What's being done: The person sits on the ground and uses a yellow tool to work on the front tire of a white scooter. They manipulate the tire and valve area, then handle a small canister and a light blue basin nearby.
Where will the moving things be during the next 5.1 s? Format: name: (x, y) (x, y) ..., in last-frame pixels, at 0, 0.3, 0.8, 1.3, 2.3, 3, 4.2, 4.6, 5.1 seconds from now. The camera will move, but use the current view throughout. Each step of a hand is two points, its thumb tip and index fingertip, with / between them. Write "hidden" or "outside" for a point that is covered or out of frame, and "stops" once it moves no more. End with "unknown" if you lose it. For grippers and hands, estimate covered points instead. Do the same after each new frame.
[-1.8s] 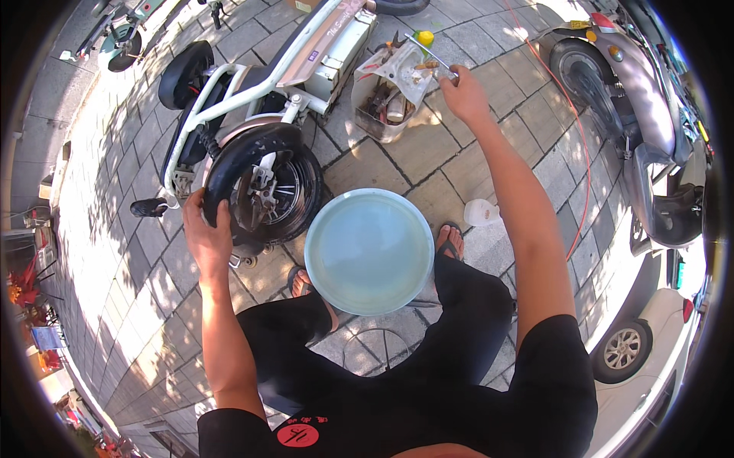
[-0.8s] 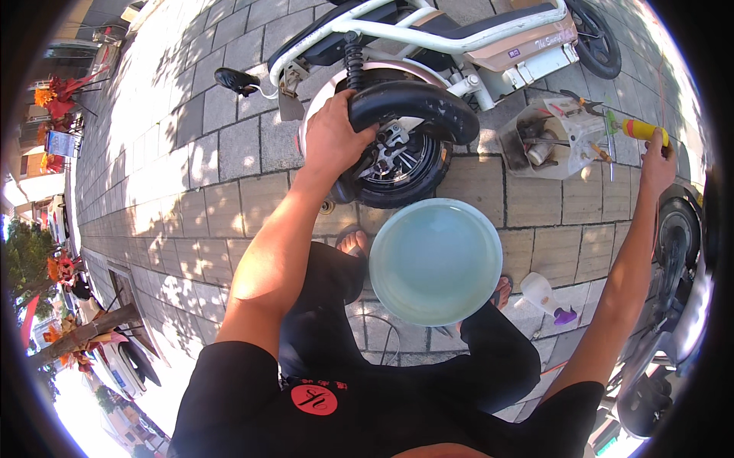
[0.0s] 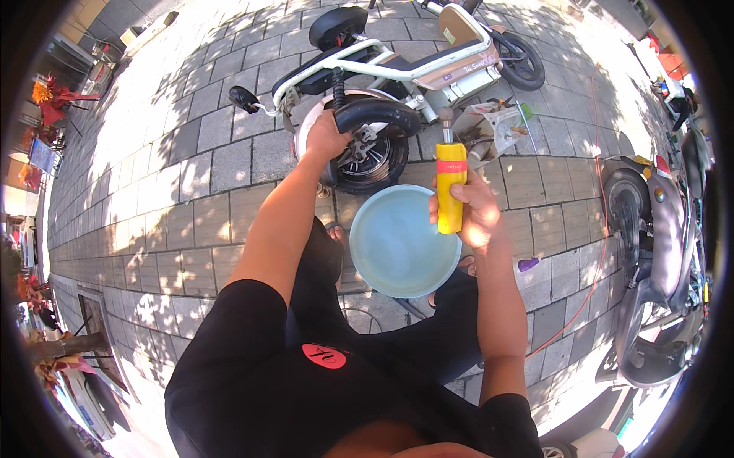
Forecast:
yellow rotary grinding tool: (451, 183) (414, 189) (403, 175) (379, 171) (375, 154) (370, 160) stops
black inner tube: (376, 112) (370, 118) (382, 122) stops
left hand: (351, 135)/(333, 114) (344, 145)/(329, 129) (359, 146)/(346, 127) (357, 147)/(347, 130) (360, 150)/(348, 131) (360, 150)/(347, 130) (362, 151)/(348, 128) stops
right hand: (456, 172)/(441, 166) (400, 180)/(400, 183) (392, 164)/(399, 171) (378, 156)/(371, 169) (369, 152)/(374, 161) (365, 157)/(371, 168) (365, 153)/(370, 165) stops

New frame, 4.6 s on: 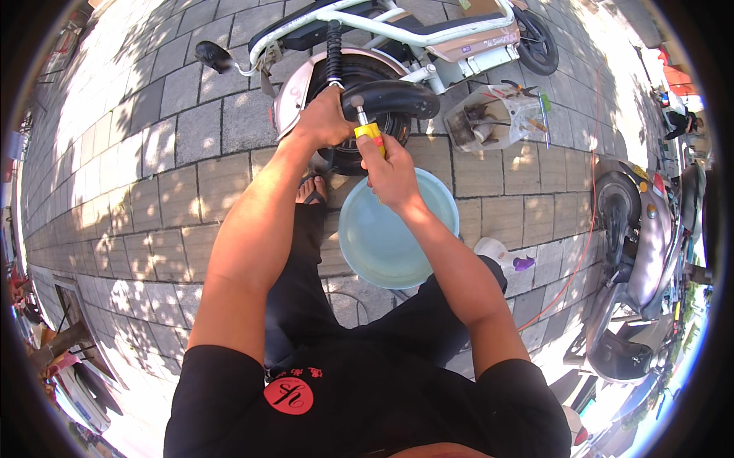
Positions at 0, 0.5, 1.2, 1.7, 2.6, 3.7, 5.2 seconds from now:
yellow rotary grinding tool: (370, 144) (376, 143) (374, 151) (384, 149) (371, 148) (391, 145) (380, 147)
right hand: (367, 134)/(368, 147) (368, 133)/(368, 146) (367, 145)/(369, 158) (377, 141)/(375, 151) (364, 142)/(365, 152) (387, 133)/(382, 150) (372, 136)/(373, 151)

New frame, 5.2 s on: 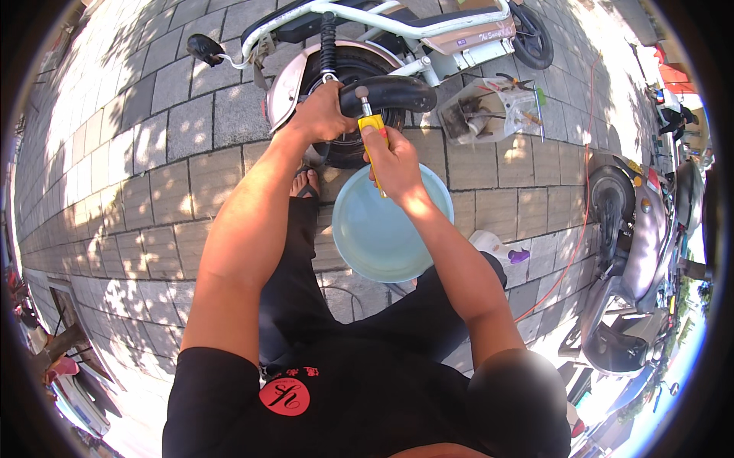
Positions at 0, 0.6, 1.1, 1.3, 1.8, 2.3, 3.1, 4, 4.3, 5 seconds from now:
yellow rotary grinding tool: (374, 139) (378, 139) (394, 134) (387, 142) (381, 146) (373, 149) (383, 149) (391, 142) (372, 141) (373, 140)
right hand: (366, 128)/(367, 144) (371, 128)/(370, 146) (389, 121)/(385, 139) (379, 134)/(379, 147) (371, 142)/(370, 151) (368, 144)/(367, 153) (378, 137)/(377, 152) (382, 132)/(381, 146) (363, 138)/(366, 147) (365, 137)/(367, 148)

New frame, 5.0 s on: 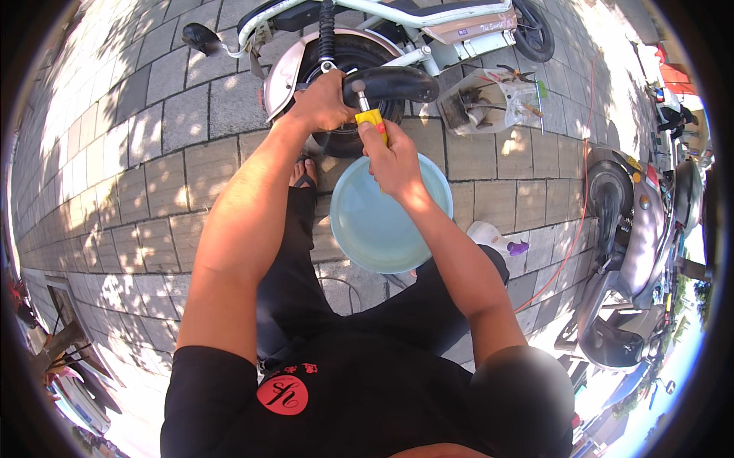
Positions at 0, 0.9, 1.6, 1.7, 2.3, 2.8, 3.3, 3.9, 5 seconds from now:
yellow rotary grinding tool: (373, 129) (380, 136) (493, 159) (515, 178) (467, 304) hidden hidden hidden hidden
black inner tube: (390, 82) (389, 82) (396, 108) (388, 103) (385, 98) (386, 122) (404, 139) (403, 142) (411, 153)
left hand: (356, 116)/(345, 89) (355, 116)/(345, 88) (357, 135)/(351, 96) (354, 127)/(347, 92) (348, 129)/(334, 85) (345, 162)/(329, 114) (361, 178)/(358, 128) (359, 188)/(356, 144) (355, 186)/(361, 148)
right hand: (365, 126)/(367, 137) (370, 136)/(371, 144) (483, 127)/(470, 135) (509, 136)/(496, 138) (458, 294)/(455, 300) (421, 291)/(424, 299) (437, 286)/(435, 292) (526, 216)/(516, 216) (521, 113)/(527, 122)

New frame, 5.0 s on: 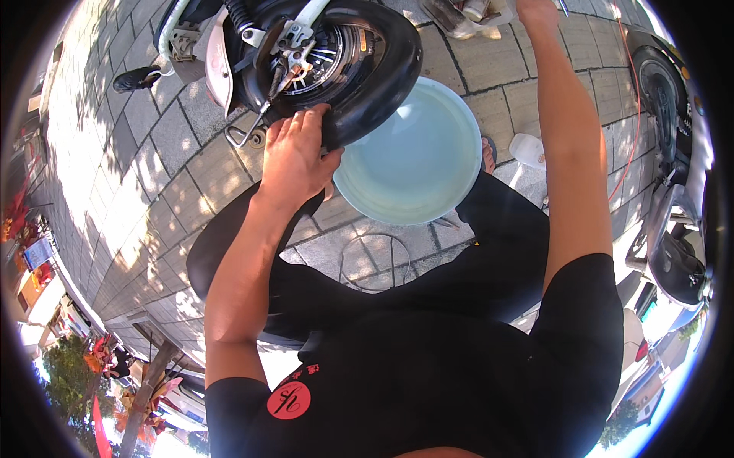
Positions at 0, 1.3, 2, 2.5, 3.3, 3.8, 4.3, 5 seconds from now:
black inner tube: (388, 86) (390, 91) (376, 122) stops
light blue basin: (407, 152) (408, 151) (403, 159) (415, 210) (438, 192) (449, 132) (486, 110) (493, 113)
left hand: (334, 151)/(323, 106) (329, 157)/(311, 122) (316, 172)/(326, 171) (338, 220)/(352, 221) (360, 189)/(368, 189) (368, 149)/(374, 146) (431, 129)/(431, 115) (393, 293)/(399, 279)
right hand: outside/(539, 1) (460, 111)/(463, 108) (454, 100)/(449, 108) (463, 152)/(467, 151) (497, 140)/(490, 147) (499, 74)/(497, 82) (543, 65)/(539, 74) (421, 157)/(425, 149)

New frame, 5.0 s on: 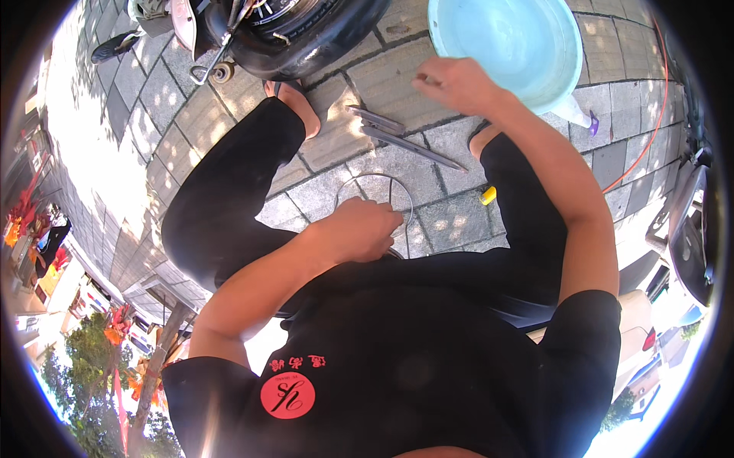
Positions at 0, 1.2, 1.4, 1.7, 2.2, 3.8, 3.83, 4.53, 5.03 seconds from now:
small metal valve tool: hidden hidden hidden (359, 147) (321, 122) hidden hidden (314, 17) (319, 31)
left hand: (384, 242)/(393, 226) (365, 226)/(380, 202) (360, 214)/(377, 185) (356, 199)/(370, 165) (236, 61)/(243, 66) (325, 35)/(325, 34) (324, 34)/(327, 33) (331, 30)/(338, 35) (331, 34)/(335, 35)
right hand: (421, 85)/(426, 76) (373, 151)/(371, 143) (371, 149)/(370, 144) (370, 143)/(371, 140) (325, 132)/(325, 126) (310, 6)/(306, 0) (309, 6)/(306, 2) (309, 13)/(319, 12) (311, 17)/(323, 23)

